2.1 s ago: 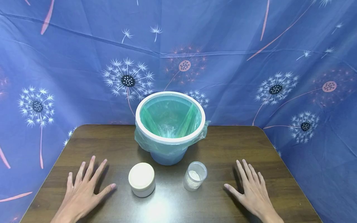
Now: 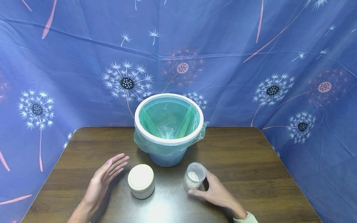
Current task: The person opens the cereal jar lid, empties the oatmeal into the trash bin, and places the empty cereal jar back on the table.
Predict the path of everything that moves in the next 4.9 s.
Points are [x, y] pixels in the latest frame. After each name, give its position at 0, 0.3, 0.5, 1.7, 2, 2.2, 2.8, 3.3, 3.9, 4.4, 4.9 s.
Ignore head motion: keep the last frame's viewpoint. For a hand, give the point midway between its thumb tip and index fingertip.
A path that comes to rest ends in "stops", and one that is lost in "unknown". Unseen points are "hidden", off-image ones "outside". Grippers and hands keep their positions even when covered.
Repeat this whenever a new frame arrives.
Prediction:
clear screw-on jar lid: [196, 172] [196, 172] [196, 172] [191, 166] [190, 166] [190, 168] [186, 172] [185, 175] stops
left hand: [119, 159] [120, 158] [124, 157] [160, 170] [166, 172] [173, 172] [193, 176] [197, 176] [193, 180] [192, 178] [192, 177]
right hand: [195, 179] [192, 182] [191, 182] [192, 179] [192, 181] [192, 181] [192, 184] [190, 188] [188, 191] stops

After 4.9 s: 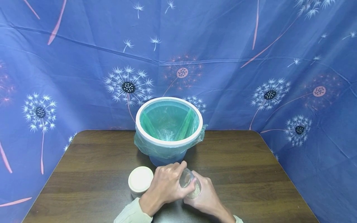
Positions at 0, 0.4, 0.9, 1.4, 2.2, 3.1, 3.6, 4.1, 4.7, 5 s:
clear plastic oatmeal jar: [191, 185] [191, 184] [192, 184] [195, 188] [193, 188] [193, 187] [191, 184] [193, 184] [197, 188] [196, 191]
clear screw-on jar lid: [184, 177] [185, 176] [184, 177] [186, 181] [186, 181] [186, 179] [185, 176] [186, 176] [188, 182] [188, 184]
left hand: [191, 178] [191, 176] [192, 177] [199, 180] [193, 179] [192, 177] [190, 174] [193, 176] [200, 181] [197, 184]
right hand: [188, 191] [187, 190] [191, 191] [190, 193] [188, 195] [189, 193] [189, 189] [192, 192] [192, 196] [191, 199]

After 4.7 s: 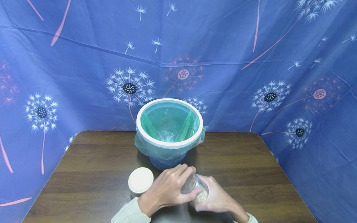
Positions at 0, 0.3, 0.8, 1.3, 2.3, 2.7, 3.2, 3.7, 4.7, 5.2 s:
left hand: [201, 183] [198, 186] [196, 185] [196, 183] [194, 181] [192, 178] [191, 176] [195, 179] [200, 189] [200, 189]
right hand: [192, 197] [191, 201] [189, 200] [189, 197] [190, 195] [190, 193] [192, 191] [192, 192] [193, 206] [192, 204]

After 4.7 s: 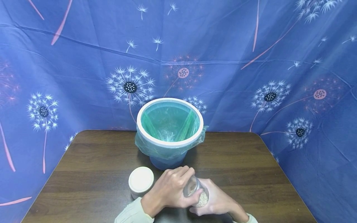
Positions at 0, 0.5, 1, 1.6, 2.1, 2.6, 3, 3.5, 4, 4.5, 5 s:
clear plastic oatmeal jar: [198, 193] [198, 193] [197, 192] [197, 188] [195, 184] [195, 182] [197, 184] [198, 192] [198, 194] [198, 193] [198, 188]
clear screw-on jar lid: [190, 186] [191, 185] [190, 183] [190, 180] [188, 176] [188, 174] [189, 177] [189, 185] [190, 186] [190, 186] [190, 180]
left hand: [199, 187] [199, 186] [197, 184] [196, 182] [193, 176] [195, 174] [198, 178] [199, 186] [198, 188] [198, 187] [197, 183]
right hand: [192, 203] [191, 202] [190, 199] [190, 195] [190, 189] [193, 188] [191, 190] [193, 202] [192, 204] [192, 202] [191, 196]

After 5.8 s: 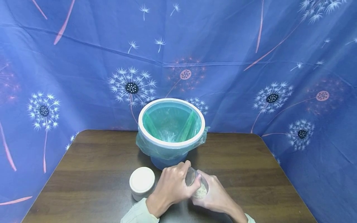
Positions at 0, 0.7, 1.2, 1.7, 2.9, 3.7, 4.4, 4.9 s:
clear plastic oatmeal jar: [198, 185] [198, 183] [199, 183] [203, 193] [201, 189] [200, 186] [199, 183] [202, 182]
clear screw-on jar lid: [190, 177] [190, 175] [191, 176] [194, 186] [193, 181] [192, 178] [191, 175] [194, 176]
left hand: [195, 177] [196, 174] [201, 177] [204, 186] [200, 184] [198, 178] [196, 175] [206, 176]
right hand: [194, 192] [196, 187] [197, 190] [197, 202] [194, 197] [196, 192] [199, 187] [199, 188]

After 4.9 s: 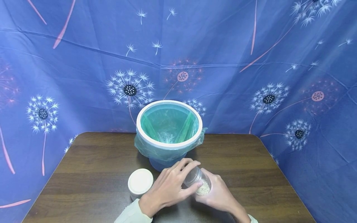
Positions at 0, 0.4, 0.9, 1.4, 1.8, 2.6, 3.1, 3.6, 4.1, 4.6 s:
clear plastic oatmeal jar: [200, 183] [202, 190] [201, 194] [200, 191] stops
clear screw-on jar lid: [192, 177] [194, 184] [192, 187] [190, 184] [191, 181] [191, 183] [191, 184] [191, 183] [190, 183] [188, 181]
left hand: [204, 176] [206, 185] [204, 191] [201, 186] [199, 184] [204, 187] [201, 188] [201, 188] [200, 185] [197, 181]
right hand: [197, 188] [197, 197] [198, 204] [195, 198] [194, 195] stops

